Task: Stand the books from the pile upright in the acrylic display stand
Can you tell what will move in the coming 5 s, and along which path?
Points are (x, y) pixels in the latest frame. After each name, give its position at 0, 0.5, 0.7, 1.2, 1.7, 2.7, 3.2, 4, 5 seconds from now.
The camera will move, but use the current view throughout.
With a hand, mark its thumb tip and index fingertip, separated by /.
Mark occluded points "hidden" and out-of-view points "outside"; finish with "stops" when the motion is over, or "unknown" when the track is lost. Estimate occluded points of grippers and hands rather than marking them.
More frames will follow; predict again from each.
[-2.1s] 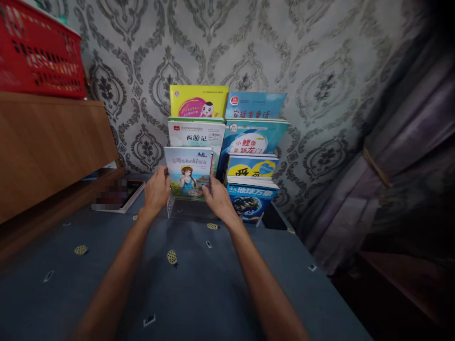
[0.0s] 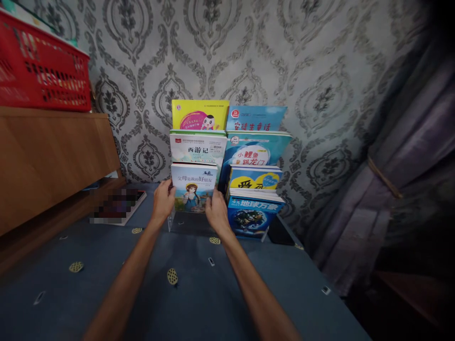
red and black book with Great Wall cover: (119, 205) (119, 205) (119, 205) (119, 205) (119, 205) (119, 205) (119, 205) (119, 205) (113, 214)
left hand: (174, 187)/(177, 183) (172, 189)/(177, 182) (171, 190)/(176, 182) (171, 190)/(177, 184) (170, 190)/(176, 183) (166, 189)/(173, 180) (166, 186)/(173, 173) (150, 192)/(155, 184) (120, 225)/(123, 218)
right hand: (208, 198)/(209, 185) (210, 197)/(207, 189) (208, 199)/(206, 190) (208, 200)/(206, 193) (207, 201)/(204, 194) (205, 201)/(206, 191) (202, 201)/(205, 193) (201, 208)/(210, 191) (186, 273)/(180, 252)

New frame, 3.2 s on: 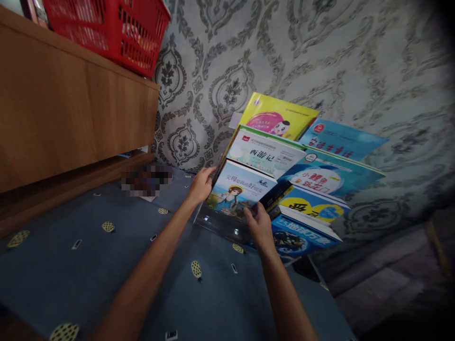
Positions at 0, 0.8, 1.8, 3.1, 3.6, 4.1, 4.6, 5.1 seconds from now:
red and black book with Great Wall cover: (146, 180) (146, 180) (141, 187) (141, 205) (144, 227) (155, 256) (186, 286) (191, 291)
left hand: (209, 179)/(219, 167) (188, 178)/(194, 171) (151, 200)/(153, 194) (157, 195)/(151, 187) (163, 213)/(155, 201) (173, 237)/(171, 222) (195, 262)/(200, 253) (202, 260)/(206, 251)
right hand: (244, 207)/(246, 198) (242, 213)/(254, 198) (211, 271)/(206, 248) (210, 271)/(203, 258) (211, 271)/(203, 258) (208, 278)/(203, 260) (202, 289)/(195, 273) (212, 284)/(203, 264)

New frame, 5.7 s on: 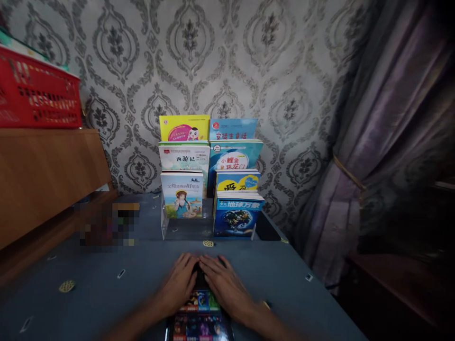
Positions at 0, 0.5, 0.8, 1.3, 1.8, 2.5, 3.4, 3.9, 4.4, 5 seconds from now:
red and black book with Great Wall cover: (197, 305) (202, 309) (202, 313) (200, 318) (199, 316) (200, 318) (204, 340) (194, 256) (192, 254) (196, 262)
left hand: (193, 272)/(203, 264) (196, 270)/(203, 262) (197, 269)/(203, 263) (197, 270)/(203, 264) (193, 275)/(199, 265) outside/(216, 329) outside/(196, 337) (184, 236)/(182, 228) (166, 240)/(183, 237) (173, 235)/(184, 235)
right hand: (206, 278)/(194, 264) (218, 283)/(207, 265) (220, 339)/(211, 282) outside/(202, 305) (214, 334)/(203, 301) (213, 287)/(204, 269) (223, 305)/(206, 298) (219, 288)/(211, 292) (212, 270)/(202, 278) (214, 270)/(200, 272)

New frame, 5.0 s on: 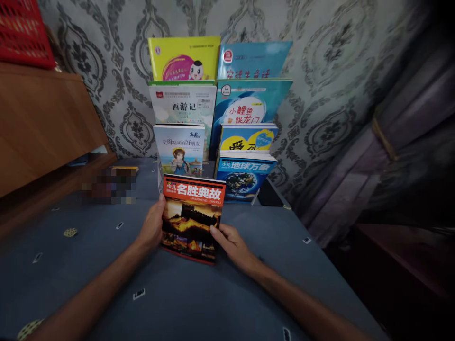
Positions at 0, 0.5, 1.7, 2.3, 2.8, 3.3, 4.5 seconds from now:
red and black book with Great Wall cover: (191, 219) (196, 253) (195, 246) (183, 232) (183, 235) (184, 235) (182, 231)
left hand: (167, 192)/(181, 194) (195, 227)/(190, 210) (209, 256)/(211, 222) (174, 262)/(202, 244) (215, 246)/(214, 238) (217, 242)/(212, 237) (206, 245)/(203, 233)
right hand: (209, 226)/(195, 228) (218, 215)/(204, 222) (220, 217)/(203, 224) (223, 215)/(217, 218) (225, 224)/(219, 234) (228, 225)/(220, 234) (220, 245)/(209, 237)

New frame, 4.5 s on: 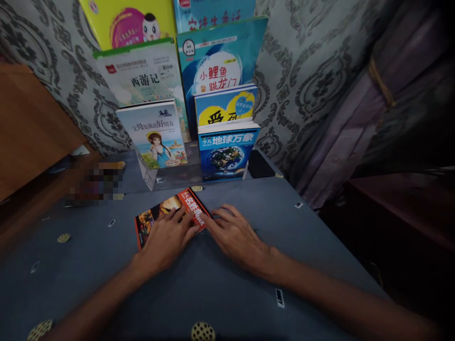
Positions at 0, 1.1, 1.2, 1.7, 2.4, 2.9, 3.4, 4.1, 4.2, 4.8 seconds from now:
red and black book with Great Wall cover: (171, 219) (170, 228) (170, 228) (171, 227) (170, 228) (169, 231) (166, 233) (163, 233) (164, 232) (168, 228)
left hand: (197, 227)/(194, 216) (189, 268)/(190, 242) (190, 265)/(191, 243) (187, 261)/(191, 249) (186, 262)/(189, 248) (160, 222)/(161, 209) (159, 221)/(160, 208) (147, 211)/(147, 205) (151, 216)/(154, 210) (149, 213)/(155, 205)
right hand: (210, 225)/(199, 220) (191, 209)/(185, 200) (192, 210)/(186, 200) (203, 235)/(190, 224) (196, 264)/(185, 262) (176, 219)/(173, 204) (170, 250)/(172, 223) (169, 260)/(171, 228) (169, 259)/(171, 227) (189, 225)/(185, 200)

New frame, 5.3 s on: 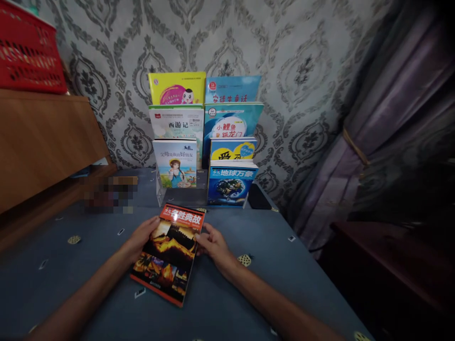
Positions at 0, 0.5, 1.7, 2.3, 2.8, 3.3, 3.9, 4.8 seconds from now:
left hand: (165, 219)/(167, 219) (169, 222)/(175, 217) (173, 221)/(181, 214) (191, 230)/(204, 224) (186, 245)/(205, 244) (159, 231)/(170, 227) (163, 225)/(164, 223) (173, 223)/(174, 222)
right hand: (193, 234)/(193, 229) (193, 235)/(204, 217) (210, 229)/(203, 221) (212, 227)/(206, 216) (208, 229)/(202, 220) (154, 308)/(144, 300) (193, 268)/(184, 261) (201, 258)/(198, 247)

